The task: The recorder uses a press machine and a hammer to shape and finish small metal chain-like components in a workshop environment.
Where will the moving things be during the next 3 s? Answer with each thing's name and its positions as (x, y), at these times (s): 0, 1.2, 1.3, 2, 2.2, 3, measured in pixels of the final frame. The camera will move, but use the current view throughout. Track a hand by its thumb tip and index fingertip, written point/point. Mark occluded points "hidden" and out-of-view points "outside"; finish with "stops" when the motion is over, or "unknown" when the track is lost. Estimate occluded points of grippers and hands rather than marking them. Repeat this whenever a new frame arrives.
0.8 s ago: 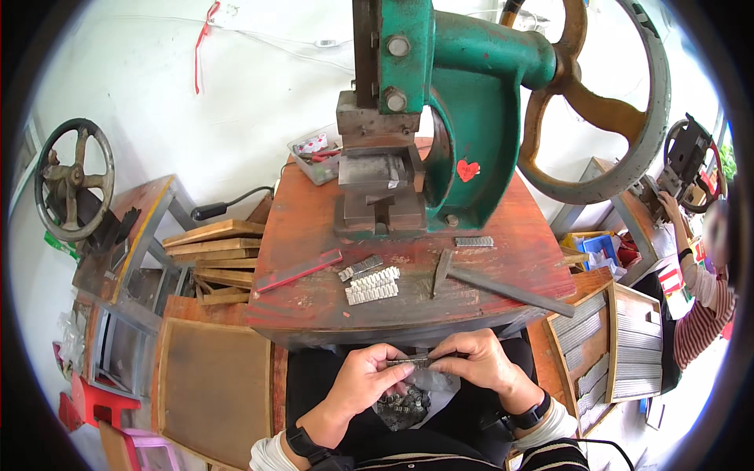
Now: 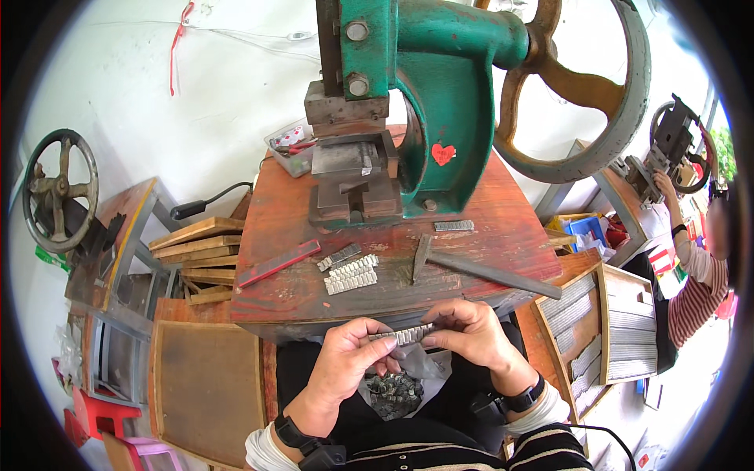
metal link watch band strip: (403, 336) (401, 328) (401, 328) (378, 312) (380, 309) (389, 313)
left hand: (391, 339)/(393, 338) (397, 336)/(399, 327) (401, 336)/(402, 326) (383, 314)/(382, 309) (385, 313)/(384, 308) (391, 319)/(391, 312)
right hand: (424, 343)/(422, 321) (422, 335)/(411, 318) (422, 334)/(412, 318) (396, 315)/(385, 303) (399, 314)/(387, 302) (407, 317)/(394, 304)

